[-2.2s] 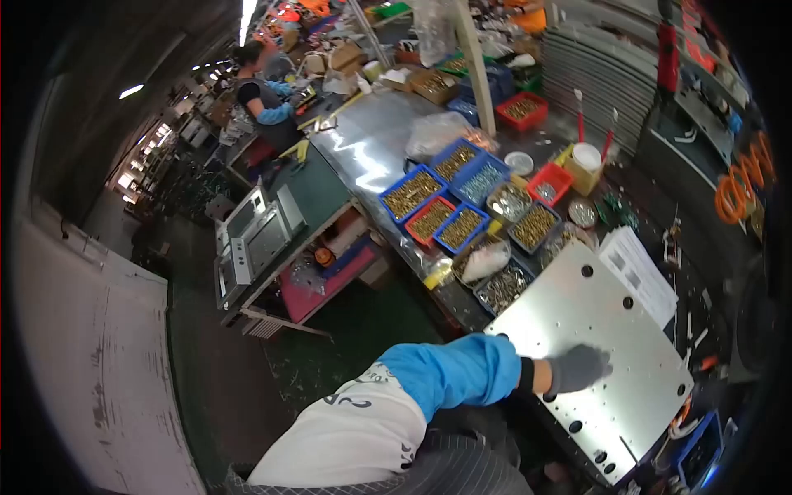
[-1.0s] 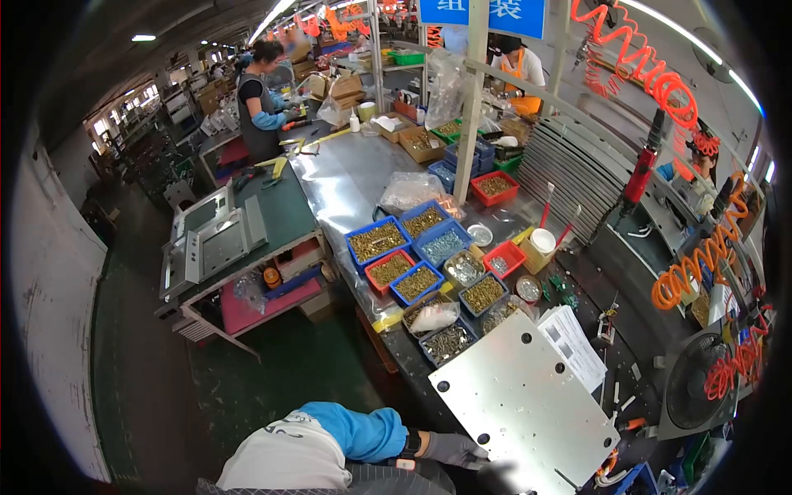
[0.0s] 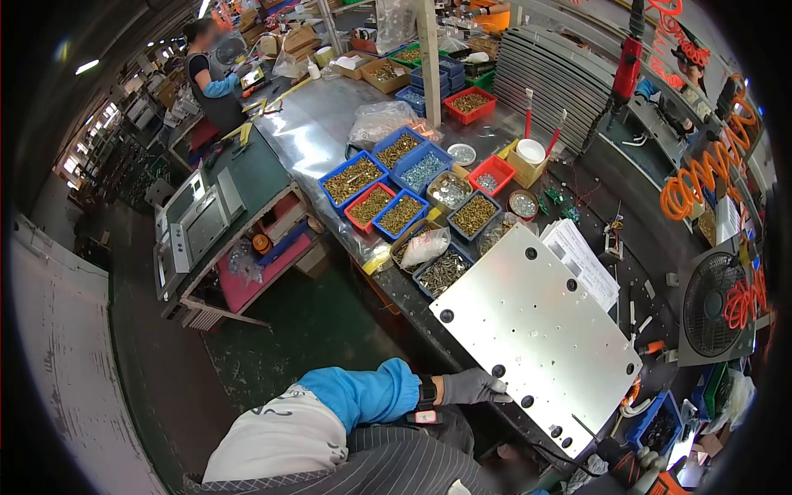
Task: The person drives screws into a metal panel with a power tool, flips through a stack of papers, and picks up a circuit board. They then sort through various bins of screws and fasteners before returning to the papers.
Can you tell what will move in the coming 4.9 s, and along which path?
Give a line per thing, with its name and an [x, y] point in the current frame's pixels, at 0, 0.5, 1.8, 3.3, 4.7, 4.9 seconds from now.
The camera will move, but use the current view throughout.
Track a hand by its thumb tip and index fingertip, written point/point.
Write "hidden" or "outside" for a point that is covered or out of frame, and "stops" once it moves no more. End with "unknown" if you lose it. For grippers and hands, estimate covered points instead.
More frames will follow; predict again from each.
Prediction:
orange power screwdriver: [646, 476] [648, 475] [606, 445] [584, 413] [619, 444] [616, 443]
left hand: [503, 385]/[511, 382] [505, 384]/[513, 380] [512, 385]/[520, 380] [515, 386]/[518, 381] [537, 379]/[534, 399] [537, 379]/[535, 398]
right hand: [664, 470]/[661, 456] [660, 475]/[662, 460] [608, 430]/[630, 420] [560, 381]/[584, 374] [617, 435]/[618, 437] [616, 434]/[618, 435]

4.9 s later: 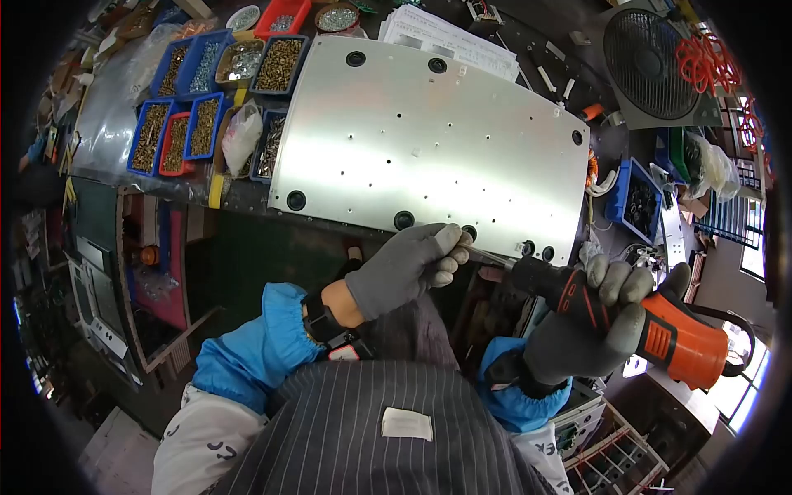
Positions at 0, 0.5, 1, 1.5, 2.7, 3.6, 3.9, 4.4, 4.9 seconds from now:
orange power screwdriver: [634, 322] [637, 318] [578, 282] [494, 211] [449, 203] [641, 230] [594, 222] stops
left hand: [454, 224]/[469, 248] [420, 175]/[424, 163] [347, 215]/[351, 198] [335, 219]/[340, 209] [335, 219]/[338, 209] [349, 250]/[358, 252] [340, 250]/[349, 255] [325, 221]/[338, 230] [314, 207]/[330, 225]
right hand: [630, 309]/[630, 299] [648, 310]/[639, 289] [523, 272]/[588, 198] [343, 194]/[427, 125] [307, 196]/[344, 132] [627, 235]/[634, 235] [586, 233]/[601, 231] [607, 186]/[609, 180] [589, 123]/[580, 116]

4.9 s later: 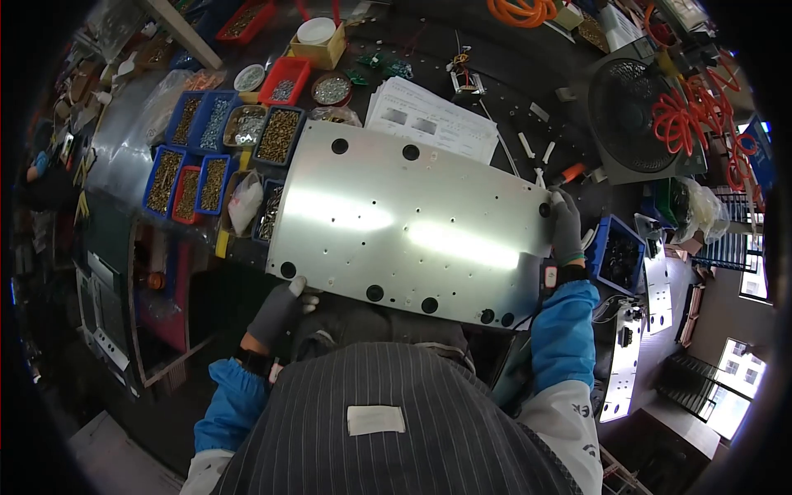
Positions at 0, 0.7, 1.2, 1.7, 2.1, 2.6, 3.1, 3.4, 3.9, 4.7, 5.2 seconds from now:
left hand: [301, 277]/[316, 290] [299, 285]/[310, 297] [240, 126]/[256, 143] [373, 71]/[382, 70] [383, 100]/[389, 75] [375, 116]/[379, 116] [369, 117]/[375, 118] [369, 117]/[376, 117] [367, 117]/[374, 112] [370, 124]/[373, 123] [376, 116]/[379, 114]
right hand: [557, 195]/[550, 187] [555, 193]/[553, 192] [543, 119]/[541, 115] [483, 133]/[482, 124] [494, 136]/[493, 135] [501, 132]/[497, 130] [489, 146]/[491, 135] [485, 145]/[485, 137] [495, 144]/[493, 147] [492, 132]/[493, 126] [497, 148]/[491, 148]

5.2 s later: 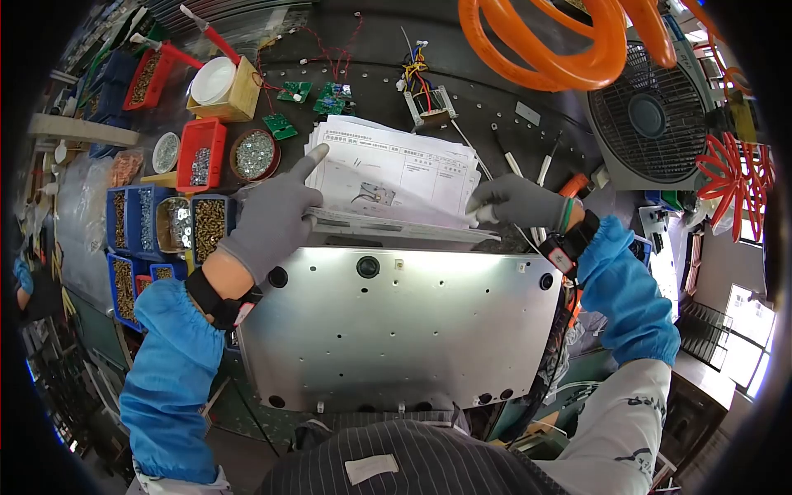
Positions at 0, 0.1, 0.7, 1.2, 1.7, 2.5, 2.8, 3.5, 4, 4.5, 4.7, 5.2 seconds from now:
left hand: [307, 216]/[311, 212] [310, 217]/[312, 211] [309, 232]/[315, 226] [307, 219]/[312, 208] [302, 206]/[310, 193] [304, 213]/[310, 199] [306, 214]/[310, 201] [309, 215]/[315, 187] [324, 204]/[325, 200] [297, 190]/[301, 185] [304, 190]/[320, 177] [318, 191]/[326, 184]
right hand: [483, 213]/[474, 210] [487, 228]/[477, 226] [463, 171]/[464, 158] [504, 132]/[497, 120] [586, 110]/[578, 102] [473, 149]/[470, 146] [453, 183]/[449, 157] [459, 173]/[445, 163] [437, 164]/[433, 157] [488, 179]/[476, 152] [478, 184]/[466, 155] [468, 165]/[459, 142]

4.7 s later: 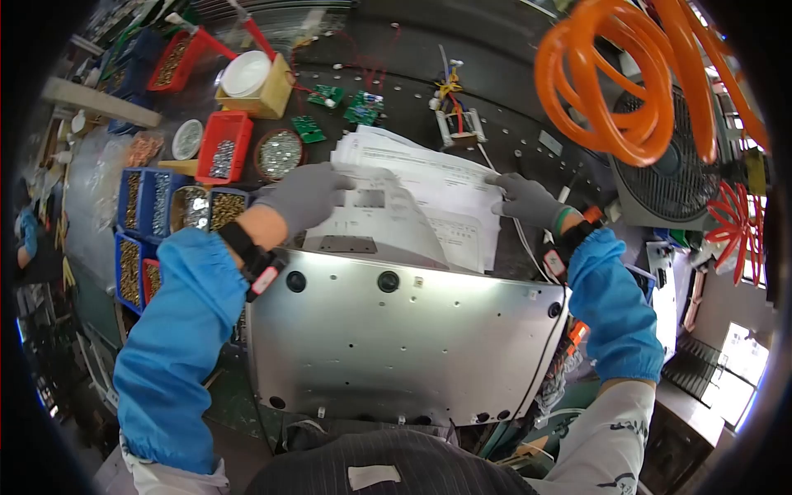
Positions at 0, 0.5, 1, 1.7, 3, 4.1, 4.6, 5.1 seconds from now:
stack of printed papers: [411, 200] [410, 203] [398, 196] [396, 192] [408, 199] [406, 197] [417, 199] [424, 201]
green circuit board with red wires: [364, 109] [364, 109] [357, 106] [361, 82] [485, 199] [471, 195] [522, 172] [537, 171]
left hand: [330, 197]/[346, 186] [343, 199]/[351, 194] [345, 208]/[349, 197] [336, 207]/[347, 192] [326, 183]/[337, 177] [312, 153]/[325, 142] [344, 165]/[356, 159] [359, 171]/[373, 164]
right hand: [499, 209]/[489, 179] [493, 191]/[485, 167] [359, 113]/[388, 89] [359, 82]/[384, 59] [483, 204]/[489, 179] [469, 192]/[470, 169] [521, 171]/[525, 153] [538, 169]/[543, 150]

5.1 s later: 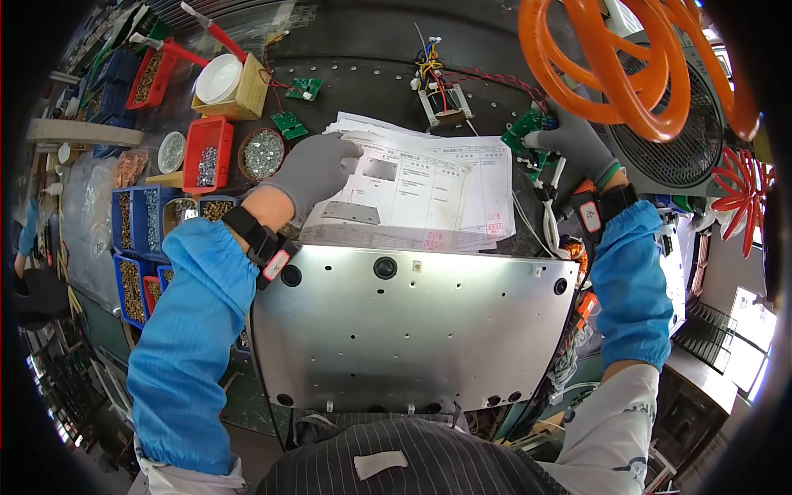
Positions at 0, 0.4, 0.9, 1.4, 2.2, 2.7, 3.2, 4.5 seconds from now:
stack of printed papers: [413, 186] [414, 185] [417, 187] [415, 186] [418, 187] [407, 188] [401, 191] [312, 475]
green circuit board with red wires: [530, 144] [518, 146] [459, 193] [493, 119] [531, 124] stops
left hand: [343, 162]/[357, 153] [342, 163]/[357, 150] [355, 188]/[373, 174] [352, 195]/[372, 183] [361, 183]/[377, 175] [335, 167]/[337, 130] [282, 148]/[282, 119] outside/[265, 456]
right hand: [530, 141]/[534, 122] [517, 147]/[520, 128] [459, 194]/[457, 171] [491, 113]/[489, 104] [490, 163]/[492, 137] [463, 185]/[461, 134] [448, 187]/[450, 152] [395, 478]/[361, 448]

